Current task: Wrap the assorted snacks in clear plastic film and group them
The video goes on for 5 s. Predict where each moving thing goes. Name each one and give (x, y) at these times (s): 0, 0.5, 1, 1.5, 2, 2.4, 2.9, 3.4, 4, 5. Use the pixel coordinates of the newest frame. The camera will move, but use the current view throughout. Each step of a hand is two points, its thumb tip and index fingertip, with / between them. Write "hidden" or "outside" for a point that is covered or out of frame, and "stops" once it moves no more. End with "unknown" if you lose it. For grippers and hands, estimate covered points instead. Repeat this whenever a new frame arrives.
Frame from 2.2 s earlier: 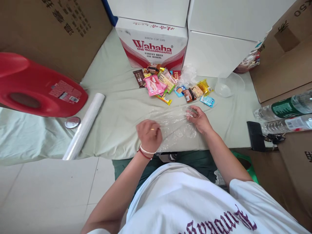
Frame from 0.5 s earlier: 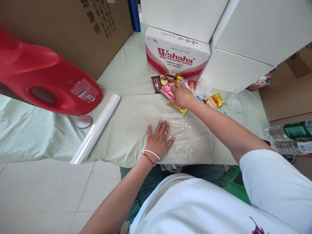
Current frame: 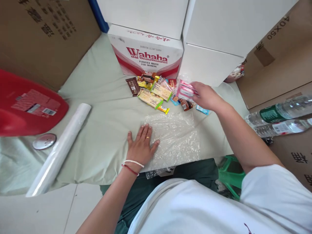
pink snack packet: (185, 90) (208, 123) (175, 136) (167, 136) (168, 138) (176, 136) (176, 136) (175, 134) (172, 139) (174, 137)
clear plastic film sheet: (173, 140) (173, 140) (173, 140) (173, 140) (173, 140) (173, 136) (171, 129) (171, 131) (171, 137) (177, 137)
left hand: (157, 140)/(153, 126) (157, 140)/(153, 125) (155, 140)/(152, 126) (156, 140)/(152, 127) (155, 140)/(151, 126) (145, 151)/(156, 137) (146, 136)/(143, 136) (171, 148)/(177, 140) (169, 141)/(170, 137) (161, 137)/(162, 137)
right hand: (192, 97)/(188, 91) (215, 128)/(213, 118) (178, 131)/(170, 131) (171, 143)/(164, 129) (173, 145)/(165, 130) (185, 164)/(183, 145) (191, 128)/(188, 127) (168, 120)/(166, 111) (170, 134)/(166, 134) (173, 150)/(165, 143)

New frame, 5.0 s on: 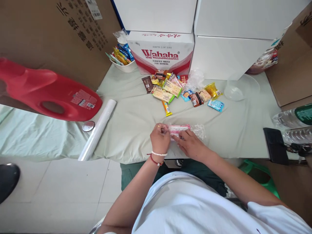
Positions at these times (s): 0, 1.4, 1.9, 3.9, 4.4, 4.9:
pink snack packet: (179, 131) (175, 130) (177, 129) (233, 93) stops
clear plastic film sheet: (183, 132) (176, 130) (177, 129) (234, 93) stops
roll of plastic film: (97, 129) (97, 129) (97, 129) (101, 125) (136, 129) (155, 133)
left hand: (168, 130)/(169, 131) (172, 135)/(176, 131) (163, 137)/(169, 135) (101, 141)/(94, 143) (140, 155)/(132, 154) (156, 159)/(149, 156)
right hand: (178, 144)/(171, 137) (178, 125)/(178, 128) (170, 138)/(172, 130) (236, 122)/(231, 123) (155, 128)/(157, 134) (160, 129)/(163, 135)

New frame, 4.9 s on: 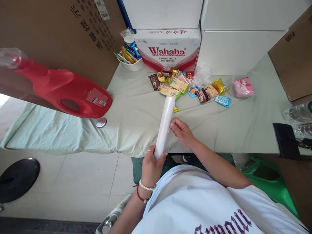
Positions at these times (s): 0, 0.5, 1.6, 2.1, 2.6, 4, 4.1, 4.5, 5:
roll of plastic film: (164, 128) (168, 141) (169, 137) (165, 137) (159, 138) (151, 132) (151, 132) (153, 132) (154, 131)
clear plastic film sheet: hidden hidden (175, 135) (171, 127) (167, 132) (180, 130) (181, 130) (183, 132) (185, 130)
left hand: (166, 152)/(159, 150) (167, 154)/(172, 151) (169, 143)/(170, 146) (161, 140)/(173, 141) (159, 140)/(165, 134) (155, 123)/(153, 126) (158, 123)/(152, 124) (154, 126)/(151, 118) (194, 147)/(193, 135)
right hand: (170, 124)/(172, 130) (172, 129)/(175, 132) (183, 123)/(180, 127) (174, 127)/(175, 131) (178, 122)/(182, 130) (205, 112)/(206, 119) (205, 114)/(206, 121) (207, 118)/(209, 122) (189, 85)/(191, 83)

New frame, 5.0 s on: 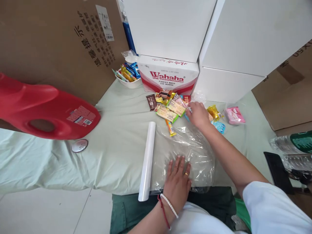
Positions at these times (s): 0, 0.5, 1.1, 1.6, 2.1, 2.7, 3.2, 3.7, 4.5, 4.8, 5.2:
roll of plastic film: (147, 161) (147, 161) (147, 161) (147, 161) (147, 161) (150, 155) (143, 157) (138, 156) (136, 151) stops
green-edged cracker packet: (176, 107) (176, 102) (168, 115) (179, 145) (179, 149) (181, 149) stops
green-edged cracker packet: (167, 114) (167, 114) (167, 117) (178, 148) (180, 152) hidden hidden hidden hidden hidden hidden
clear plastic film sheet: (184, 157) (184, 157) (184, 157) (184, 157) (184, 157) (184, 157) (184, 157) (184, 157) (184, 157) (184, 157) (176, 161)
left hand: (192, 179)/(191, 164) (194, 182)/(196, 167) (194, 182)/(196, 167) (193, 181)/(195, 167) (194, 180)/(195, 167) (159, 161)/(151, 153) (143, 158)/(134, 152) (139, 158)/(136, 160) (141, 155)/(133, 155) stops
right hand: (188, 111)/(189, 108) (176, 107)/(177, 105) (168, 117)/(171, 114) (186, 150)/(181, 145) (183, 157)/(177, 144) (183, 158)/(178, 145) (186, 157)/(181, 144) (186, 157)/(181, 144) (195, 170)/(187, 160) (224, 188)/(217, 186) (169, 156)/(166, 141)

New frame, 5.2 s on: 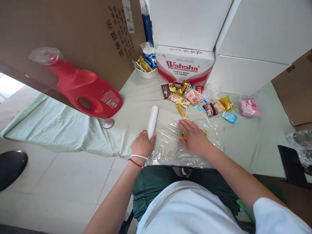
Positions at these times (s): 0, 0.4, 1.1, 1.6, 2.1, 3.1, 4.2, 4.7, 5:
roll of plastic film: (151, 133) (148, 135) (137, 130) (132, 125) (134, 128) stops
clear plastic film sheet: (186, 143) (187, 145) (186, 145) (196, 144) stops
left hand: (154, 135)/(148, 136) (150, 135)/(146, 137) (141, 131)/(135, 134) (136, 131)/(129, 125) (184, 142)/(185, 136) (172, 143)/(179, 134) (177, 137)/(174, 140) (176, 139)/(173, 144) (182, 151)/(173, 152)
right hand: (181, 137)/(179, 125) (173, 136)/(173, 125) (174, 136)/(174, 125) (190, 111)/(182, 113) (201, 124)/(198, 122) (194, 136)/(192, 128) (195, 139)/(190, 129) stops

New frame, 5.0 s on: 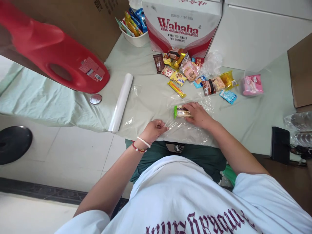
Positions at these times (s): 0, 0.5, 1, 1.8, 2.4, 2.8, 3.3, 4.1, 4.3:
green-edged cracker packet: (186, 112) (186, 113) (185, 113) (189, 114) (186, 113) (193, 110) (186, 116) stops
clear plastic film sheet: (188, 122) (188, 123) (187, 123) (187, 123) (187, 123) (187, 123) (187, 123) (184, 117) (186, 116)
left hand: (171, 129)/(163, 130) (155, 122)/(152, 125) (169, 115)/(167, 113) (171, 122)/(170, 110) (172, 123)/(171, 110) (171, 123)/(171, 110) (168, 121)/(169, 110) (158, 116)/(165, 110) (157, 128)/(173, 117)
right hand: (186, 119)/(182, 108) (186, 119)/(181, 108) (186, 119)/(181, 108) (188, 119)/(185, 108) (185, 120)/(181, 109) (192, 116)/(189, 105) (190, 128)/(187, 113) (203, 121)/(198, 123) (203, 119)/(198, 120)

